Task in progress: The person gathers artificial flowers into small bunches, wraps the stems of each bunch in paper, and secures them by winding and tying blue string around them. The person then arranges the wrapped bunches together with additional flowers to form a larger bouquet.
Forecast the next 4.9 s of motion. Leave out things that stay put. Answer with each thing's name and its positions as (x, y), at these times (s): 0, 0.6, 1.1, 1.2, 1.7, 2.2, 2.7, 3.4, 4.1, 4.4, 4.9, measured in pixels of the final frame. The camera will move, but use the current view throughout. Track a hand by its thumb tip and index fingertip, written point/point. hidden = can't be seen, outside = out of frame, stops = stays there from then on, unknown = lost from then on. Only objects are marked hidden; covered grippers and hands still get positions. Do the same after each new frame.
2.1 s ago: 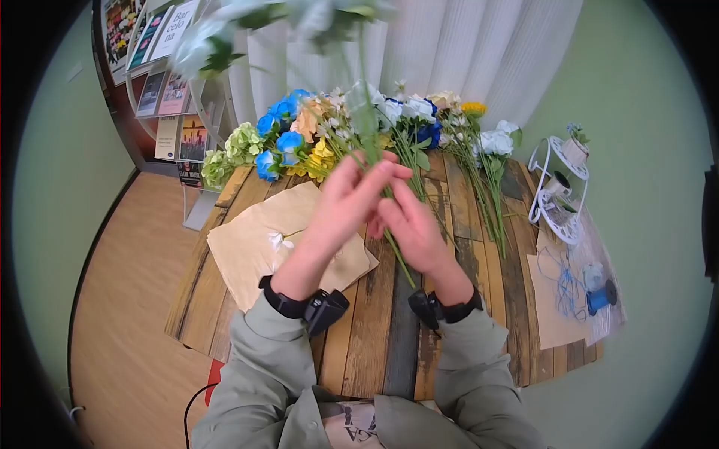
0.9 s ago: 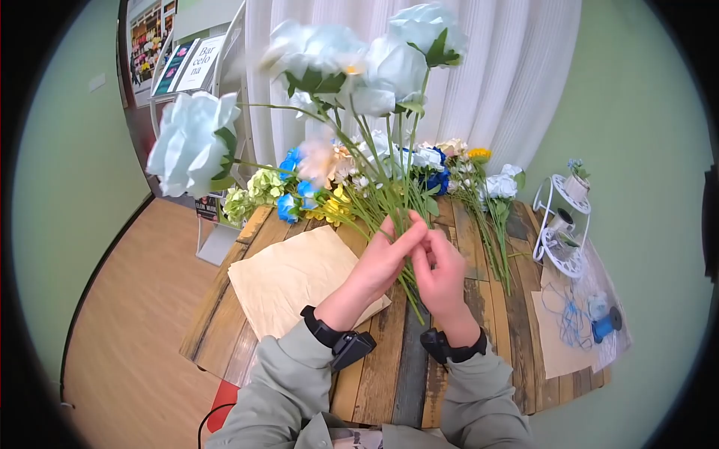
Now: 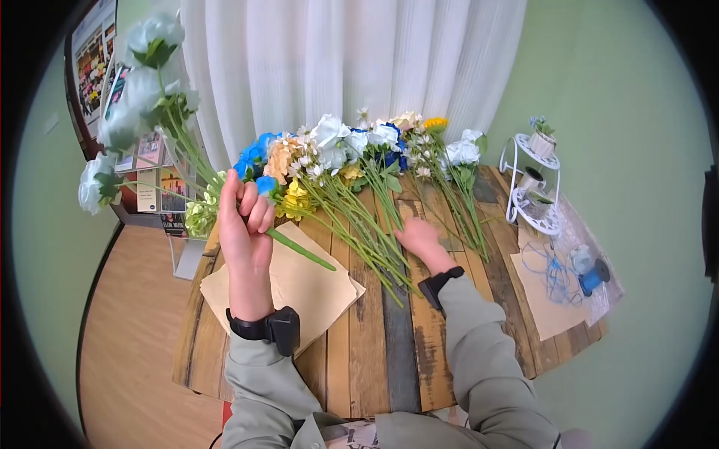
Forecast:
large pale blue rose bunch: (163, 123) (191, 112) (226, 117) (215, 142) (168, 159) (191, 126) (157, 133) (136, 155) (134, 156) (117, 145) (119, 143)
pale blue rose bunch: (354, 146) (377, 71) (291, 102) (261, 124) hidden hidden hidden hidden hidden hidden hidden
yellow hydrangea bunch: (294, 200) (294, 200) (294, 200) (294, 200) (294, 200) (294, 200) (294, 200) (308, 174) (311, 178) (307, 170) (333, 162)
peach hydrangea bunch: (285, 157) (285, 157) (285, 157) (285, 157) (285, 157) (285, 157) (285, 157) (300, 91) (278, 160) (276, 135) (310, 127)
single yellow flower stem: (352, 173) (352, 173) (352, 173) (352, 173) (352, 173) (352, 173) (352, 173) (388, 86) (345, 167) (338, 103) (406, 78)
cream rose stem: hidden hidden hidden hidden hidden hidden hidden hidden (292, 124) (334, 124) (411, 130)
left hand: (229, 173)/(234, 200) (264, 170)/(268, 201) (329, 183)/(336, 187) (325, 184)/(326, 185) (267, 174)/(267, 190) (252, 174)/(259, 190) (215, 173)/(219, 200) (202, 178)/(204, 197) (202, 178)/(204, 191) (186, 171)/(189, 184) (186, 168)/(189, 181)
right hand: (402, 225)/(411, 223) (438, 183)/(441, 184) (374, 217)/(373, 203) (353, 233)/(350, 215) (362, 226)/(345, 230) (325, 273)/(324, 269) (359, 229)/(367, 237) (393, 192)/(395, 187) (361, 231)/(366, 220) (382, 186)/(386, 182) (400, 179)/(409, 172)

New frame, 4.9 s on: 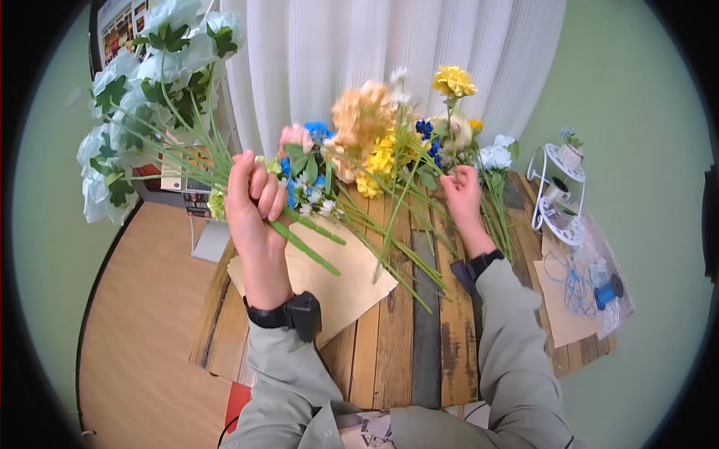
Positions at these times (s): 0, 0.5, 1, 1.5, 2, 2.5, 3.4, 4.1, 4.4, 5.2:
large pale blue rose bunch: (169, 118) (162, 119) (156, 119) (145, 109) (161, 105) (178, 120) (188, 100) (179, 101) (177, 112) (170, 117)
yellow hydrangea bunch: (385, 157) (382, 168) (367, 170) (381, 165) (387, 158) (372, 194) (395, 183) (390, 142) (352, 199) (347, 229)
peach hydrangea bunch: (363, 121) (358, 135) (345, 142) (358, 127) (382, 92) (405, 73) (405, 122) (414, 173) (423, 160) (420, 176)
single yellow flower stem: (454, 82) (408, 145) (401, 122) (446, 90) (463, 110) hidden hidden (368, 227) (371, 251) (371, 251)
cream rose stem: (455, 132) (456, 202) (477, 182) (499, 162) (497, 194) (408, 212) hidden (370, 162) hidden hidden
left hand: (242, 151)/(245, 164) (246, 150)/(250, 161) (252, 154)/(259, 161) (245, 144)/(242, 166) (268, 151)/(262, 167) (290, 182)/(293, 186) (271, 161)/(270, 166) (268, 159)/(263, 170) (276, 163)/(272, 175) (281, 162)/(273, 180)
right hand: (441, 179)/(450, 173) (407, 213)/(421, 200) (430, 182)/(438, 179) (464, 159)/(463, 164) (451, 176)/(452, 182) (455, 174)/(449, 181) (461, 202)/(467, 197) (425, 200)/(421, 209) (440, 259)/(442, 245) (425, 264)/(438, 250)

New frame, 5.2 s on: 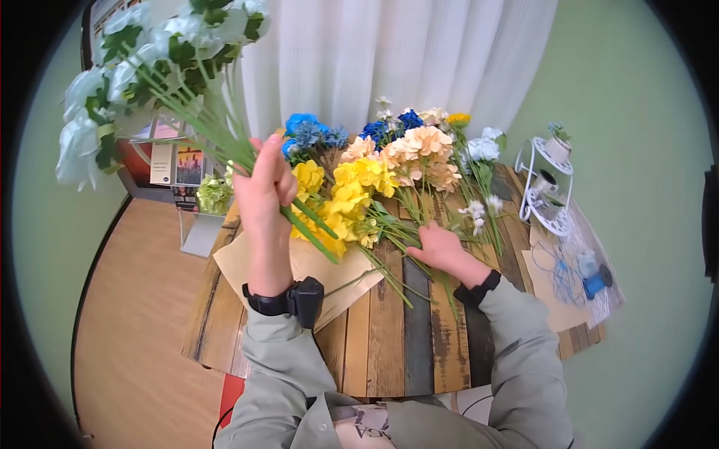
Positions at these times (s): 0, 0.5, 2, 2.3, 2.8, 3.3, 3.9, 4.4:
large pale blue rose bunch: (169, 90) (158, 96) (196, 80) (202, 69) (194, 84) (179, 118) (218, 80) (294, 99)
yellow hydrangea bunch: (340, 200) (340, 200) (310, 34) (291, 63) (239, 105) (241, 122) (211, 159) (293, 283)
left hand: (275, 137)/(266, 155) (267, 138)/(254, 160) (345, 149)/(336, 157) (347, 148)/(331, 146) (342, 145)/(331, 137) (327, 144)/(332, 154) (377, 165)/(357, 161) (353, 168)/(341, 160)
right hand: (414, 250)/(426, 237) (449, 197)/(449, 193) (375, 179)/(374, 153) (346, 214)/(348, 175) (371, 218)/(357, 218) (385, 209)/(359, 232) (361, 218)/(365, 211) (345, 218)/(358, 225)

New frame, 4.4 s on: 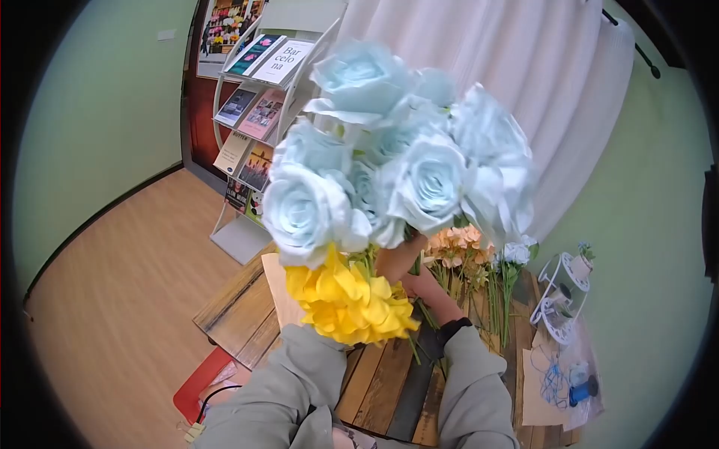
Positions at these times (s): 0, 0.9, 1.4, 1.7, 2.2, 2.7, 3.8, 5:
large pale blue rose bunch: (393, 163) (395, 120) (318, 99) (336, 104) (323, 98) (317, 99) (370, 143) (348, 129)
yellow hydrangea bunch: (348, 301) (307, 168) (300, 171) (314, 166) (305, 164) (295, 162) (278, 253) (361, 188)
peach hydrangea bunch: (458, 245) (458, 245) (453, 238) (489, 201) (438, 225) stops
single yellow flower stem: (408, 286) (408, 286) (423, 267) (450, 234) (404, 285) (397, 302) (527, 155) (498, 138)
cream rose stem: hidden (430, 256) (426, 252) (417, 229) (378, 235) stops
left hand: (421, 233)/(413, 225) (427, 216)/(420, 225) (371, 181)/(363, 203) (386, 190)/(381, 202) (383, 189)/(378, 201) (367, 178)/(362, 191) (446, 234)/(439, 235) (434, 223)/(441, 220)
right hand: (394, 272)/(403, 281) (382, 291)/(383, 290) (456, 316)/(466, 310) (479, 286)/(481, 284) (441, 287)/(442, 282) (394, 301)/(396, 292) (475, 225)/(480, 209) (442, 281)/(419, 281)

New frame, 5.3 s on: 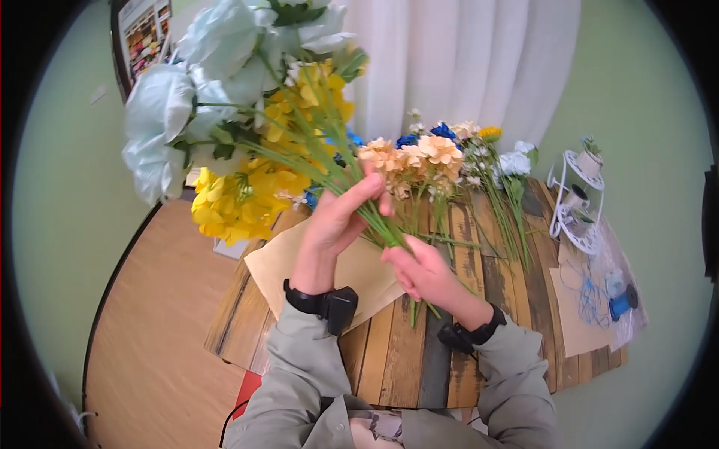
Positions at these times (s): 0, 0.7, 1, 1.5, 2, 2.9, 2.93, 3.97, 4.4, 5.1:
large pale blue rose bunch: (236, 101) (234, 99) (244, 100) (240, 97) (213, 96) (358, 168) (360, 167) (300, 107) (264, 134) (274, 127)
yellow hydrangea bunch: (270, 163) (279, 150) (285, 151) (278, 152) (240, 165) (266, 289) (267, 289) (350, 172) (327, 174) (344, 164)
single yellow flower stem: (343, 62) (352, 35) (370, 42) (380, 41) (304, 18) hidden hidden hidden (461, 52) (527, 35)
sunflower stem: (490, 134) (490, 134) (494, 134) (562, 132) (555, 30) (391, 4) (399, 3) (385, 52) (339, 24) (359, 48)
small pale blue rose bunch: (516, 161) (516, 161) (516, 161) (533, 153) (525, 178) stops
left hand: (371, 180)/(377, 170) (332, 164)/(327, 168) (342, 168)/(340, 170) (347, 171)/(339, 174) (362, 172)/(350, 183) (407, 174)/(414, 166) (406, 166)/(413, 158) (440, 204)/(454, 180) (422, 200)/(438, 183) (403, 203)/(423, 212)
right hand: (391, 252)/(382, 258) (521, 220)/(525, 223) (517, 222)/(520, 226) (544, 217)/(547, 214) (545, 193)/(540, 187) (456, 241)/(456, 224) (459, 241)/(459, 223) (452, 243)/(450, 238) (488, 219)/(481, 218) (474, 241)/(474, 225)

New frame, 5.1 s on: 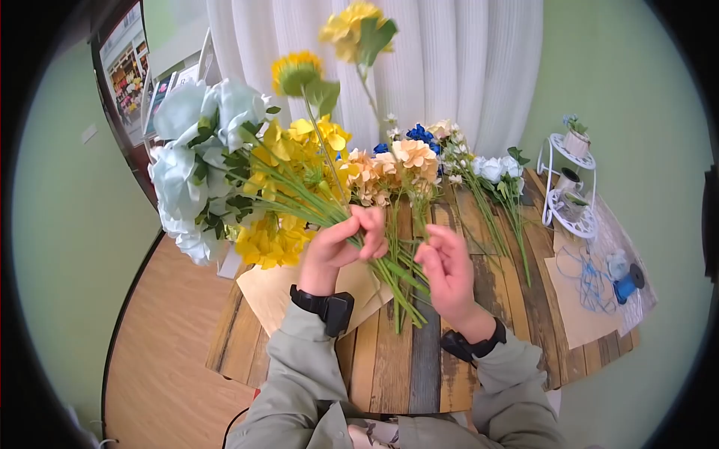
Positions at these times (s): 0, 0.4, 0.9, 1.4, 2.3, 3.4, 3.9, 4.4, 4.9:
large pale blue rose bunch: (219, 168) (249, 138) (270, 130) (224, 151) (180, 180) (165, 188) (173, 178) (159, 171) (156, 186)
yellow hydrangea bunch: (286, 191) (300, 189) (317, 180) (287, 196) (242, 207) (214, 205) (224, 198) (218, 191) (203, 199)
peach hydrangea bunch: (393, 168) (393, 168) (393, 168) (393, 168) (393, 168) (393, 168) (393, 168) (381, 157) (377, 172)
single yellow flower stem: (357, 34) (382, 99) (371, 78) (328, 99) (256, 144) (221, 129) (243, 118) (237, 117) (216, 126)
sunflower stem: (297, 73) (340, 115) (338, 105) (336, 93) (472, 139) (453, 157) stops
white blossom and peach rose bunch: (452, 152) (452, 152) (452, 152) (452, 152) (452, 152) (489, 110) (500, 132) (493, 152) (493, 152)
dark blue flower bunch: (413, 139) (413, 139) (413, 139) (413, 139) (413, 139) (413, 139) (413, 139) (428, 136) (436, 51)
left hand: (349, 219)/(369, 227) (383, 212)/(398, 200) (394, 220)/(396, 208) (378, 208)/(377, 199) (291, 183)/(287, 176) (260, 191)/(264, 176) (274, 186)/(279, 170) (269, 184)/(273, 170) (247, 181)/(249, 170)
right hand: (432, 248)/(429, 231) (404, 264)/(408, 251) (401, 272)/(402, 259) (416, 293)/(422, 262) (488, 216)/(496, 209) (517, 205)/(517, 216) (510, 213)/(522, 197) (417, 207)/(427, 208) (465, 155)/(463, 158)

